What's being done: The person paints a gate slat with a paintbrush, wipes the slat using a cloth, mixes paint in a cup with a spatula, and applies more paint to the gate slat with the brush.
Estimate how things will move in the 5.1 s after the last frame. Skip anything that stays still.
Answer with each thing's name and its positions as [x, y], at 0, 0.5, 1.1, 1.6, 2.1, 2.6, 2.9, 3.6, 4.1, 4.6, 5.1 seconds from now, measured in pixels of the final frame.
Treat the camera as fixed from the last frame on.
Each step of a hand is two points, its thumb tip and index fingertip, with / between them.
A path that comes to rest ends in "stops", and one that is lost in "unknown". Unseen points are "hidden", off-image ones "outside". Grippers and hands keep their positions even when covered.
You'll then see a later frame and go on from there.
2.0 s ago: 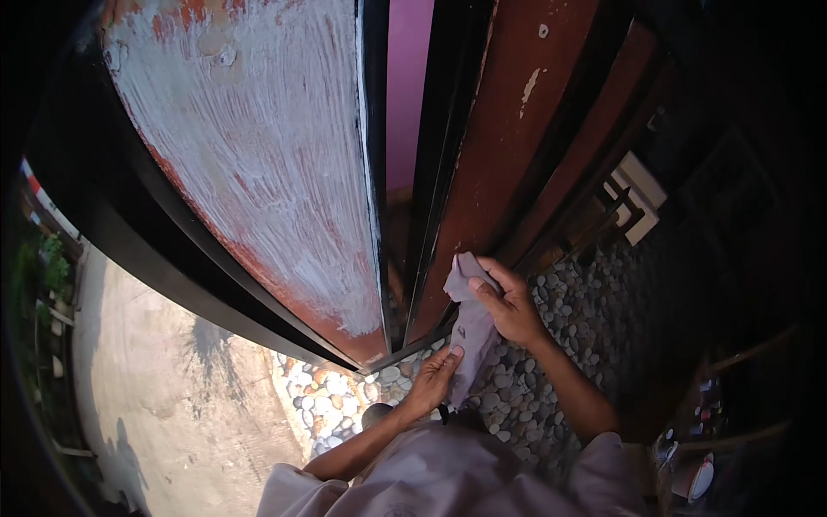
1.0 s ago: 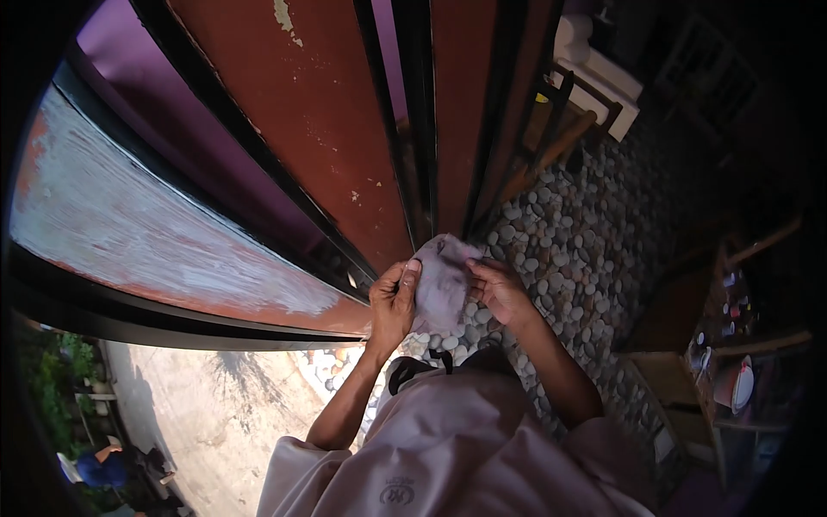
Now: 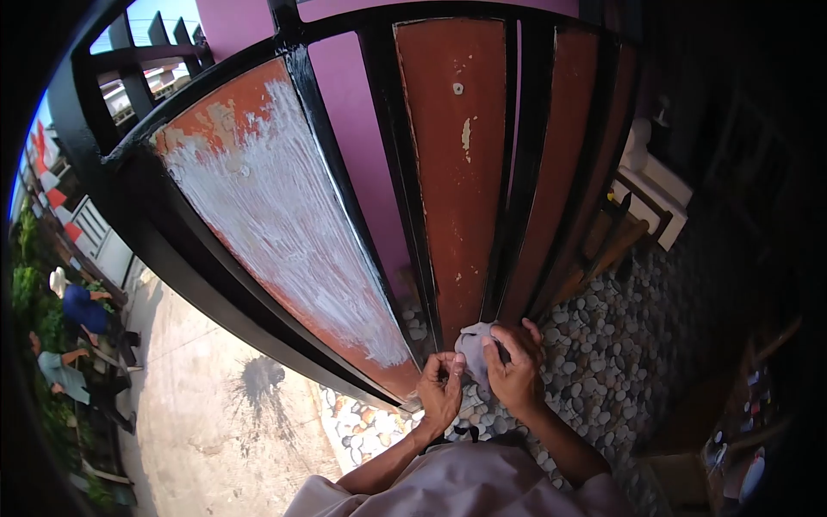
paint-stained lilac cloth: [476, 352] [452, 363] [399, 285] [385, 270] [380, 264] [390, 278] [396, 315] [408, 340] [397, 347] [384, 329] [363, 267]
left hand: [461, 361]/[458, 359] [440, 361]/[438, 338] [380, 428]/[380, 429] [372, 443]/[370, 448] [372, 448]/[371, 454] [369, 450]/[368, 454] [371, 450]/[367, 453] [369, 457]/[369, 462] [370, 461]/[369, 462] [370, 453]/[367, 455] [371, 450]/[368, 451]
right hand: [485, 343]/[491, 334] [434, 309]/[418, 286] [352, 129]/[300, 79] [346, 112]/[289, 61] [348, 110]/[292, 58] [342, 140]/[293, 94] [373, 197]/[328, 156] [395, 246]/[349, 217] [390, 269]/[361, 240] [381, 228]/[339, 189] [361, 115]/[281, 69]

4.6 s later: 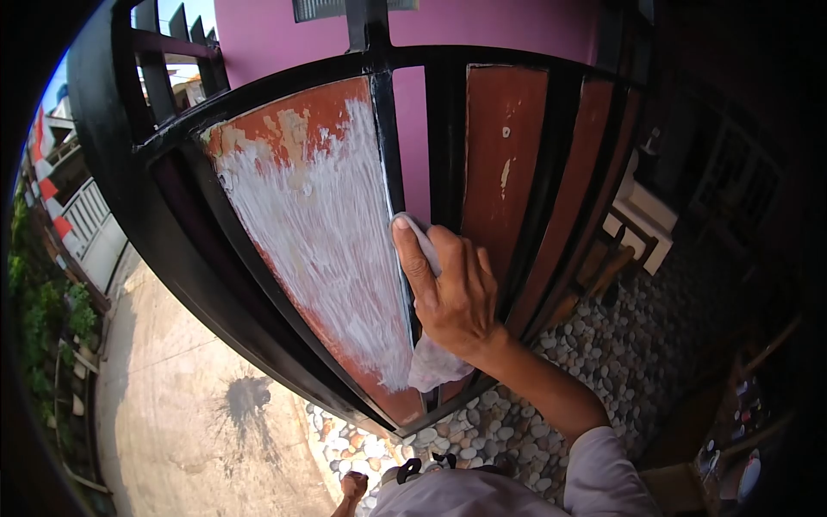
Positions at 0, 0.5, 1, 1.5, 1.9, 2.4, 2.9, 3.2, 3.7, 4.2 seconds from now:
paint-stained lilac cloth: [433, 355] [432, 297] [426, 337] [429, 368] [429, 379] [436, 398] [455, 380] [467, 385] [478, 399] [471, 395]
left hand: [368, 477]/[364, 479] [368, 474]/[365, 475] [367, 482]/[364, 482] [366, 484]/[361, 484] [367, 489]/[361, 487] [368, 489]/[360, 488] [383, 458]/[381, 455] [447, 413]/[437, 406] [470, 397]/[470, 392] [452, 386]/[456, 387]
right hand: [425, 259]/[397, 219] [426, 149]/[370, 90] [431, 246]/[387, 205] [431, 308]/[402, 281] [428, 331]/[407, 310] [432, 356]/[416, 337] [461, 355]/[455, 328] [474, 367]/[461, 342] [486, 383]/[468, 362] [484, 386]/[477, 373]

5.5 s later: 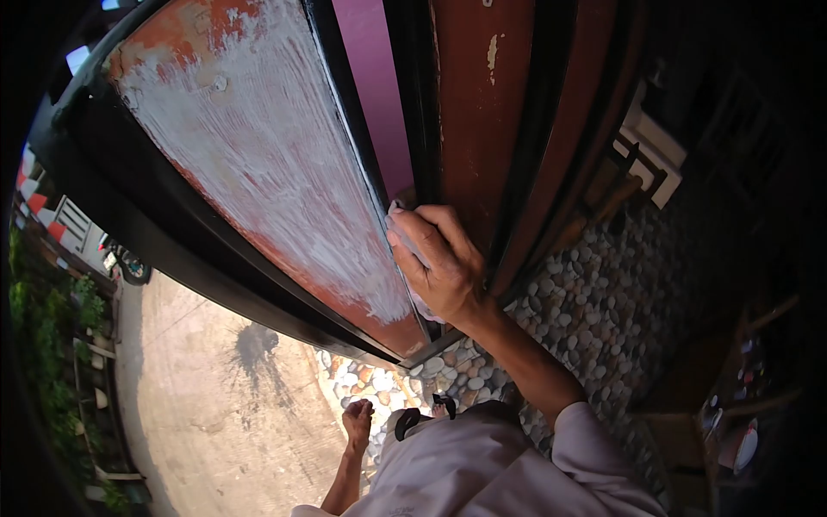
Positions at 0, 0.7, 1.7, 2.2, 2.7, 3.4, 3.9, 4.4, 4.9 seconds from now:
paint-stained lilac cloth: [416, 284] [405, 286] [402, 274] [393, 253] [381, 208] [361, 120] [372, 104] [385, 206] [412, 278]
left hand: [370, 402]/[369, 401] [364, 430]/[363, 432] [369, 430]/[367, 432] [371, 430]/[368, 432] [373, 426]/[372, 431] [375, 424]/[374, 426] [373, 421]/[372, 428] [376, 429]/[376, 438] [376, 429]/[377, 435]
right hand: [394, 240]/[395, 215] [397, 229]/[387, 214] [387, 217]/[378, 199] [370, 186]/[358, 163] [349, 119]/[335, 94] outside outside [350, 117]/[336, 93] [390, 226]/[378, 210]

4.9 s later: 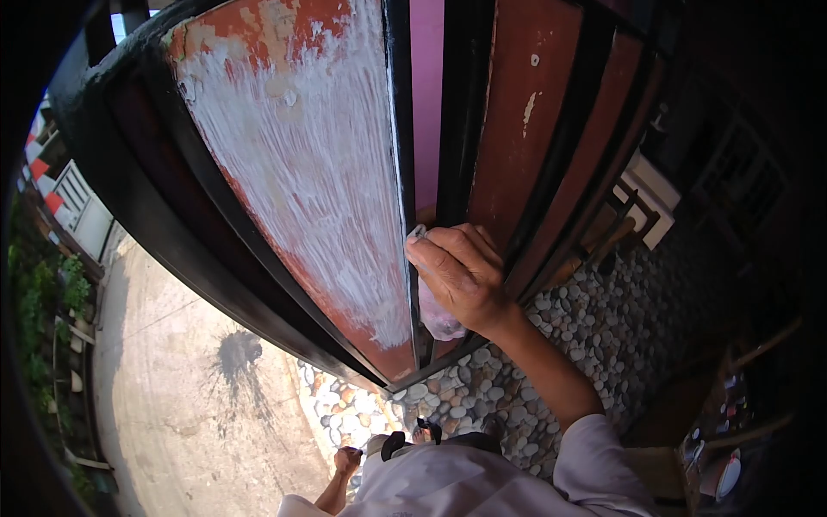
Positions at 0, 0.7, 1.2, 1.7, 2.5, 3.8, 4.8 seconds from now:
paint-stained lilac cloth: [435, 310] [423, 310] [423, 312] [424, 330] [543, 404] [732, 384] [734, 397]
small can of lavender paint: hidden hidden hidden hidden [716, 423] [716, 423] [746, 376]
left hand: [361, 450]/[361, 456] [361, 461]/[360, 468] [364, 455]/[363, 462] [362, 459]/[360, 463] [396, 437]/[389, 436] [627, 334]/[627, 327] [731, 383]/[736, 381]
right hand: [416, 259]/[411, 244] [417, 271]/[409, 257] [418, 270]/[412, 253] [420, 303]/[415, 292] [558, 375]/[564, 372] [746, 390]/[744, 392] [728, 404]/[727, 408]

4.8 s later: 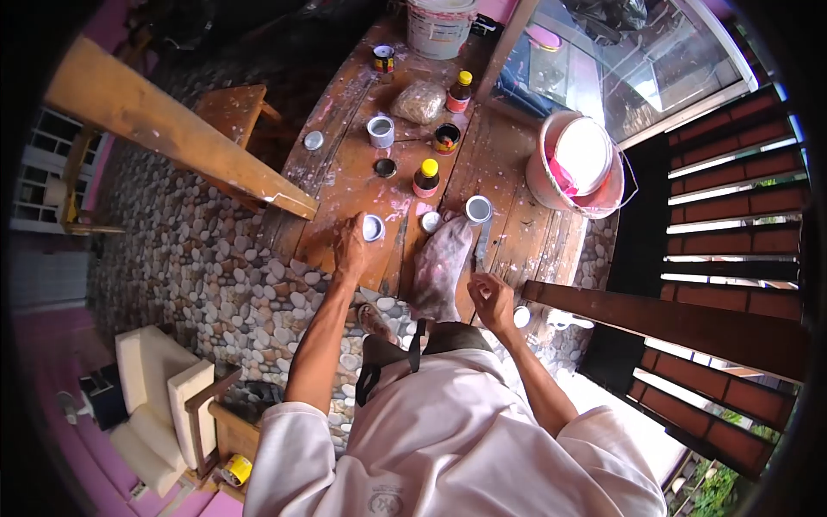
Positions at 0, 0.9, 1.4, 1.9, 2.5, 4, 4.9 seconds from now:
small can of lavender paint: [371, 229] [354, 240] [357, 242] [348, 247] [347, 248] [352, 249] [354, 249]
flat metal spatula: [482, 246] [482, 246] [493, 255] [397, 262] [383, 263] [385, 262] [387, 256]
left hand: [381, 239]/[363, 212] [355, 258]/[342, 232] [356, 257]/[341, 233] [364, 258]/[339, 233] [363, 259]/[341, 237] [368, 257]/[346, 247] [370, 255]/[345, 246]
right hand: [471, 285]/[475, 276] [484, 243]/[494, 244] [495, 261]/[492, 268] [410, 269]/[402, 262] [393, 269]/[386, 258] [391, 265]/[393, 266] [393, 261]/[393, 258]

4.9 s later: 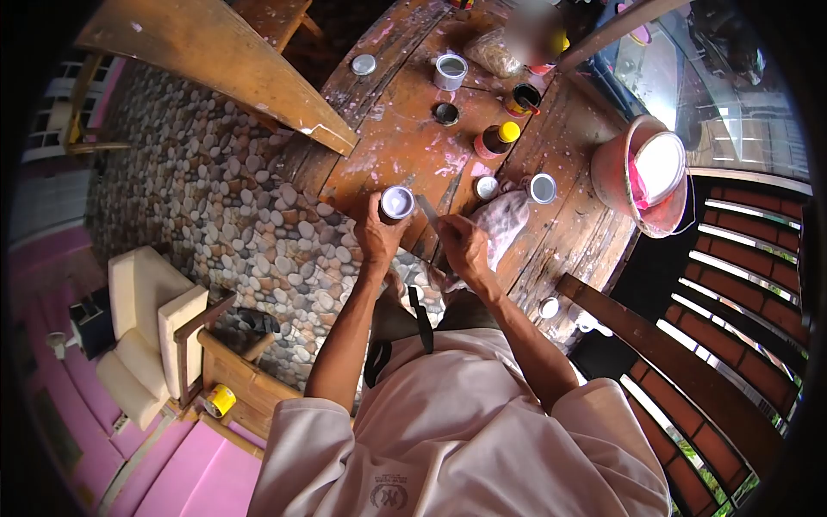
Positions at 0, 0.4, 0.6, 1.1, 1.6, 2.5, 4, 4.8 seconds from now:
small can of lavender paint: [397, 203] [397, 203] [398, 203] [394, 204] [387, 195] [394, 201] [396, 214] [380, 219]
flat metal spatula: [434, 220] [439, 221] [442, 212] [441, 211] [431, 211] [439, 217] [454, 230] [455, 249]
left hand: [412, 212]/[384, 196] [415, 212]/[385, 192] [412, 216]/[376, 191] [416, 213]/[387, 188] [409, 208]/[385, 188] [411, 214]/[385, 191] [426, 231]/[393, 201] [421, 250]/[386, 205]
right hand: [442, 228]/[441, 223] [450, 223]/[446, 216] [455, 213]/[445, 205] [448, 209]/[442, 203] [432, 212]/[428, 212] [442, 214]/[436, 209] [464, 234]/[454, 227] [458, 246]/[448, 240]

